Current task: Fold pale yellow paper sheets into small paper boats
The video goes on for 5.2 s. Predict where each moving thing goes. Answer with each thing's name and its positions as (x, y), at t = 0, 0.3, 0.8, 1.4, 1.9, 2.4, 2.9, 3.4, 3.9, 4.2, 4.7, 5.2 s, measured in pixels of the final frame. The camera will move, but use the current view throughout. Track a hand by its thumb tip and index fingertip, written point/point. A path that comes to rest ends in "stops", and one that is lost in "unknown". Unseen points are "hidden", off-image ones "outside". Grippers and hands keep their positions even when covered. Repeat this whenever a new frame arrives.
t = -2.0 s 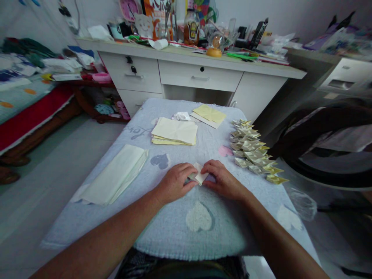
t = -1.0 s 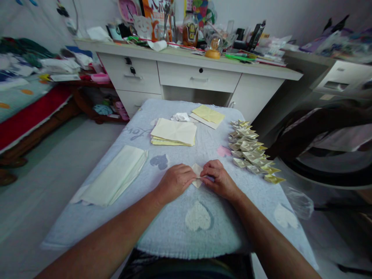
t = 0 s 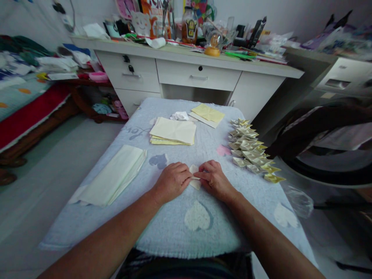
left hand: (191, 178)/(190, 180) (190, 178)/(188, 179) (188, 176)/(186, 178) (186, 175)/(184, 177) (186, 174)/(184, 177) (181, 166)/(184, 165) (190, 174)/(197, 169) (190, 174)/(197, 170) (186, 174)/(185, 173) (182, 172)/(184, 173) (184, 175)/(183, 173) (186, 175)/(183, 173)
right hand: (199, 179)/(192, 177) (202, 177)/(199, 175) (201, 174)/(203, 175) (201, 171)/(204, 174) (201, 171)/(205, 174) (201, 171)/(204, 174) (201, 171)/(205, 173) (208, 166)/(206, 166) (198, 173)/(197, 175) stops

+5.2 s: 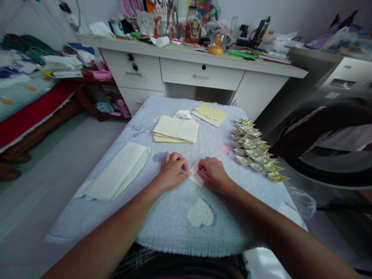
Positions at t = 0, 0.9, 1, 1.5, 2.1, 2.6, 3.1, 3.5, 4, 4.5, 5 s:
small folded pale yellow paper: (196, 174) (198, 174) (198, 174) (197, 174) (201, 167) (203, 170) (201, 165) (201, 167) (199, 166) stops
left hand: (189, 173)/(186, 170) (190, 173)/(187, 169) (190, 173)/(187, 169) (193, 173)/(195, 162) (197, 167)/(193, 168) (199, 169)/(194, 171) (197, 170)/(196, 159) (192, 170)/(195, 171) (193, 171)/(193, 173) (191, 168)/(190, 172) (191, 169)/(189, 172)
right hand: (200, 171)/(200, 171) (208, 171)/(207, 161) (210, 170)/(208, 161) (201, 172)/(203, 167) (204, 165)/(205, 165) (207, 163)/(208, 169) (206, 167)/(205, 169) (210, 170)/(203, 168) (207, 169)/(206, 170) (205, 165)/(207, 168) (205, 165)/(207, 168)

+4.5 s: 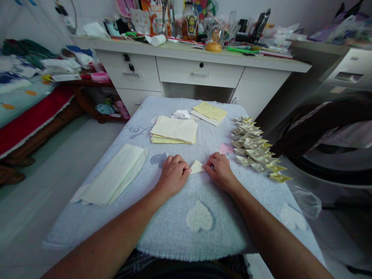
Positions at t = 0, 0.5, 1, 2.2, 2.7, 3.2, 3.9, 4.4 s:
left hand: (190, 170)/(188, 174) (189, 171)/(188, 173) (189, 171)/(199, 164) (188, 172)/(197, 164) (190, 172)/(196, 165) (189, 172)/(197, 166) (191, 174)/(196, 165) (193, 166)/(193, 168)
right hand: (204, 166)/(206, 169) (204, 166)/(206, 169) (204, 165)/(207, 169) (194, 169)/(200, 153) (194, 169)/(199, 151) (209, 167)/(211, 146) (199, 171)/(197, 167) (198, 169)/(199, 172)

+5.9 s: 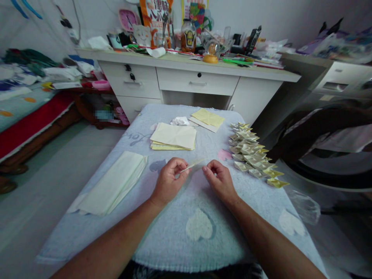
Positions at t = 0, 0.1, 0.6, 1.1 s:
small folded pale yellow paper: (192, 166) (196, 166) stops
left hand: (188, 171)/(186, 171) (189, 173)/(188, 174) (197, 178)/(195, 172) (196, 175)/(196, 164)
right hand: (203, 169)/(207, 172) (199, 171)/(201, 172) stops

